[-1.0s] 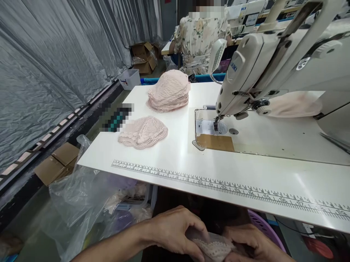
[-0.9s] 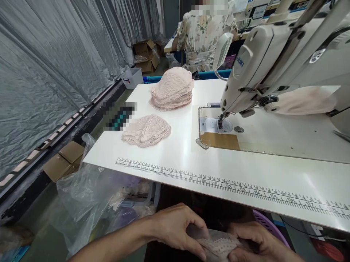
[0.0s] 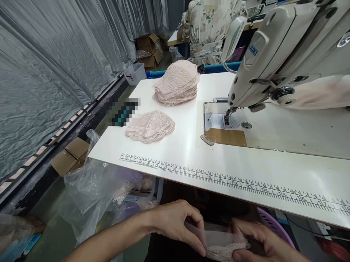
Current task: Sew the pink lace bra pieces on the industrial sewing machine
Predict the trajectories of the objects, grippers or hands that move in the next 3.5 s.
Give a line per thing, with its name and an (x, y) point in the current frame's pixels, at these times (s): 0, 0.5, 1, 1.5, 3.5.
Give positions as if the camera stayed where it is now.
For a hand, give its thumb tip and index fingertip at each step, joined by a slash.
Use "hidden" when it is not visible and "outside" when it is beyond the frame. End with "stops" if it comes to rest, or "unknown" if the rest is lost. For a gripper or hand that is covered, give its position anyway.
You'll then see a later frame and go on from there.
left hand: outside/(202, 245) (212, 259)/(209, 247) outside/(214, 246) outside/(213, 250) outside/(216, 253)
right hand: (233, 250)/(247, 253) (228, 246)/(243, 249) (223, 247)/(223, 245) (223, 250)/outside (219, 250)/(227, 255)

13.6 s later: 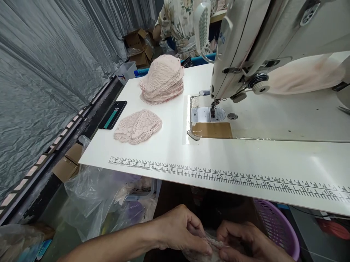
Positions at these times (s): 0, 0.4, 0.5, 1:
pink lace bra piece with sheer lining: (211, 249) (212, 246) (212, 246) (221, 254)
left hand: outside/(205, 250) outside/(206, 250) (213, 261)/(207, 250) (209, 261)/(214, 256)

